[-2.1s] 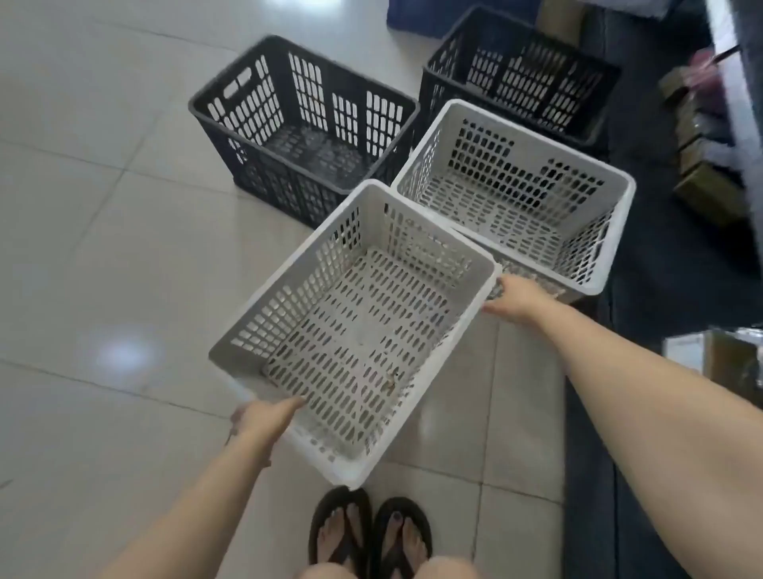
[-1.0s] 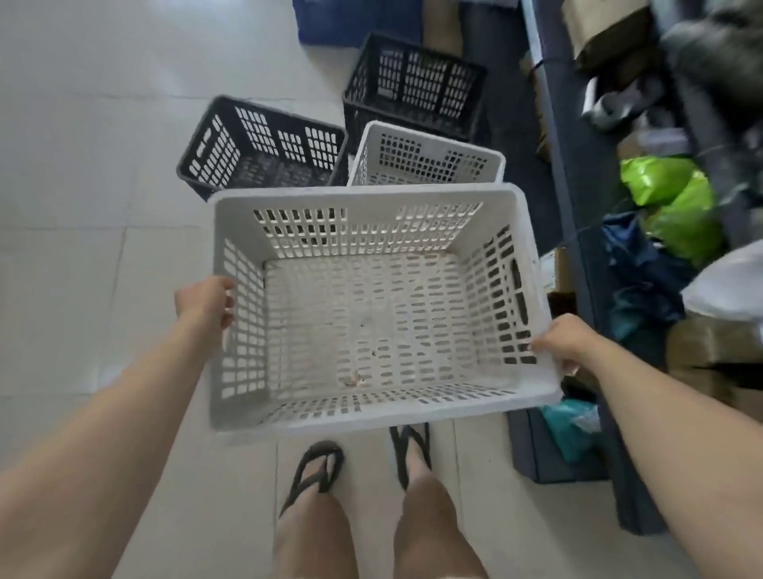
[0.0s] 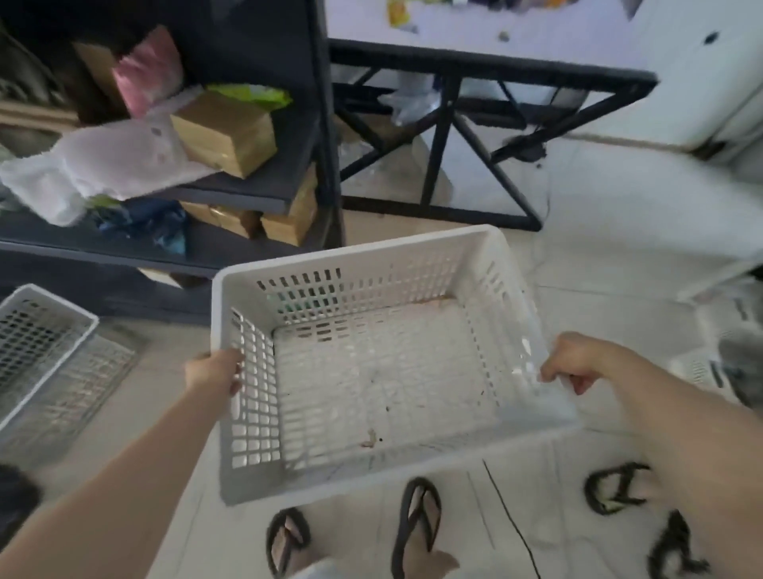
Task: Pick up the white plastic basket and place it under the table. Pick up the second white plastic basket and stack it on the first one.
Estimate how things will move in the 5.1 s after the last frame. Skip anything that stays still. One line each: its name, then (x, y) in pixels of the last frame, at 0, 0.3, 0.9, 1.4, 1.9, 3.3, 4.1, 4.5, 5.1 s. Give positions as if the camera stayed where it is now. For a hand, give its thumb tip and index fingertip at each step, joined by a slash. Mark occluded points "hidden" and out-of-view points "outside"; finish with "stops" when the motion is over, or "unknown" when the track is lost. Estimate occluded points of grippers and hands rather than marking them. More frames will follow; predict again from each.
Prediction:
white plastic basket: (381, 364) (475, 321) (455, 223) (438, 246) (446, 219) (411, 252) stops
white plastic basket: (50, 370) (50, 370) (50, 370) (50, 370) (50, 370) (50, 370) (50, 370) (50, 370) (29, 372)
left hand: (242, 355)/(239, 360) (357, 283)/(355, 284) (390, 162)/(382, 167) (389, 218)/(388, 218) (417, 169)/(405, 168) outside/(6, 578) outside outside outside
right hand: (549, 383)/(554, 376) (650, 350)/(664, 342) (561, 232)/(568, 236) (503, 249)/(509, 250) (499, 197)/(503, 202) (194, 332)/(200, 317) outside outside (72, 309)/(67, 308)

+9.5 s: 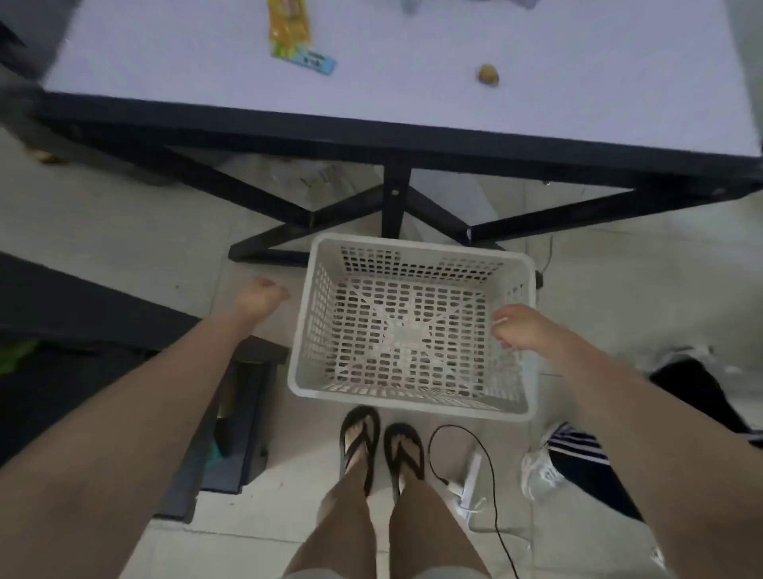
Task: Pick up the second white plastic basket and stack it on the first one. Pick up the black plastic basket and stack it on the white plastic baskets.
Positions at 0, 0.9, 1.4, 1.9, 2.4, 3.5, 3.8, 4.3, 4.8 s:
left hand: (287, 291)/(272, 283) outside outside unknown
right hand: (494, 330)/(487, 326) outside outside outside outside outside outside outside outside

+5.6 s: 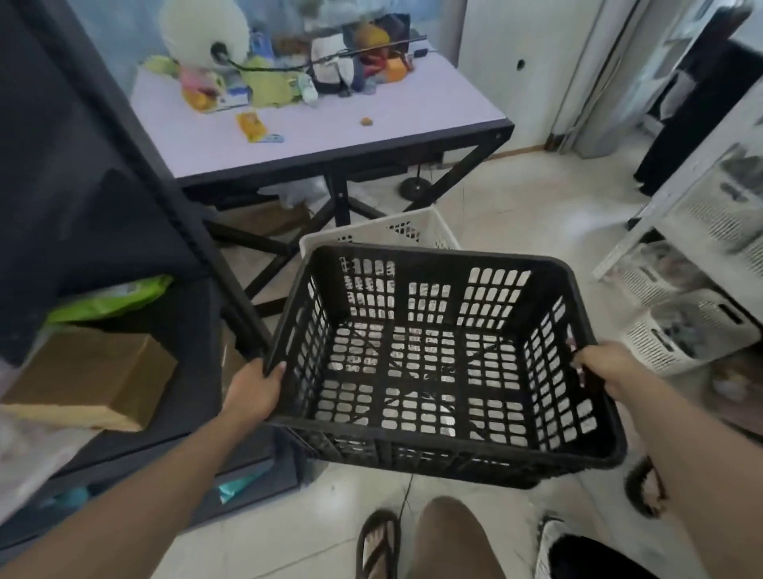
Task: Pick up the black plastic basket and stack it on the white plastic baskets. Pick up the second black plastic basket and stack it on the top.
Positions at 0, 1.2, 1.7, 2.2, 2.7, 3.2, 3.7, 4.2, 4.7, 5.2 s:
black plastic basket: (439, 364) (399, 189) (399, 212) stops
left hand: (281, 359)/(279, 378) (306, 245)/(292, 250) (183, 394)/(195, 390) outside unknown
right hand: (577, 366)/(565, 343) (452, 179)/(459, 165) (276, 268)/(271, 273) outside outside outside outside outside outside outside

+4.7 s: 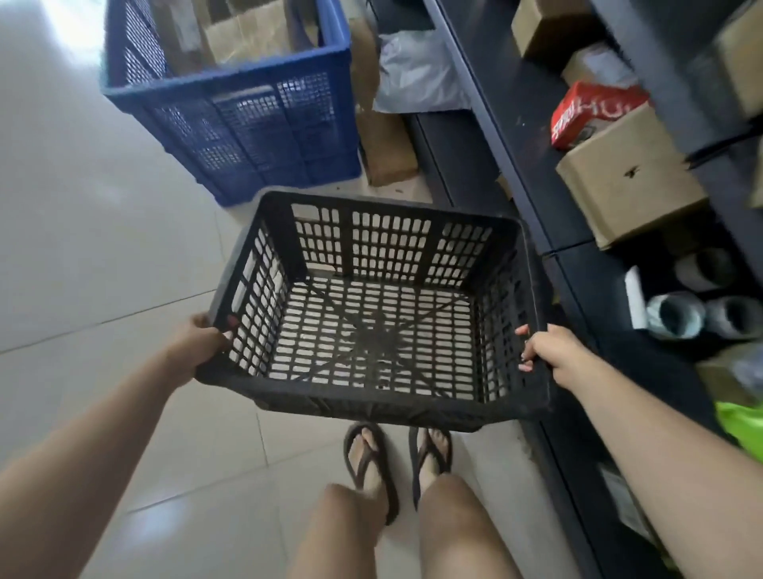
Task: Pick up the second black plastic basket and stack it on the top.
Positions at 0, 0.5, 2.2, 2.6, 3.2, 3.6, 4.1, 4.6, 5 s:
black plastic basket: (376, 313) (462, 521) hidden hidden hidden hidden hidden hidden hidden
left hand: (224, 346)/(236, 327) (256, 448)/(273, 422) unknown
right hand: (531, 359)/(516, 338) outside unknown

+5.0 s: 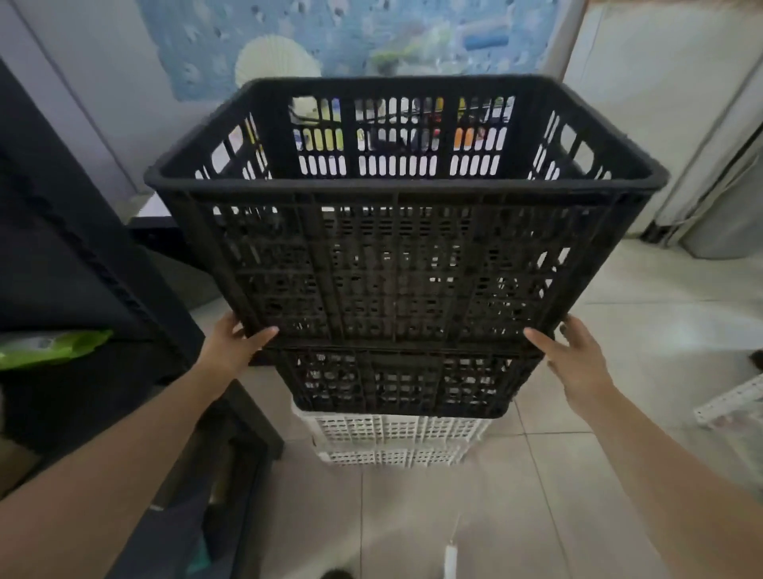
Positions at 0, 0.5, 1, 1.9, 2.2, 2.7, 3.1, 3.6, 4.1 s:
left hand: (277, 328)/(260, 313) (281, 332)/(260, 315) (290, 385)/(249, 358) (330, 409)/(298, 373) (329, 410)/(298, 378) (347, 454)/(321, 433) (341, 450)/(324, 432) (333, 447)/(316, 437) (334, 445)/(319, 416)
right hand: (525, 329)/(547, 309) (529, 324)/(535, 335) (489, 383)/(539, 358) (460, 421)/(492, 366) (464, 409)/(488, 379) (446, 452)/(477, 409) (444, 444)/(474, 423) (440, 450)/(470, 433) (443, 440)/(471, 404)

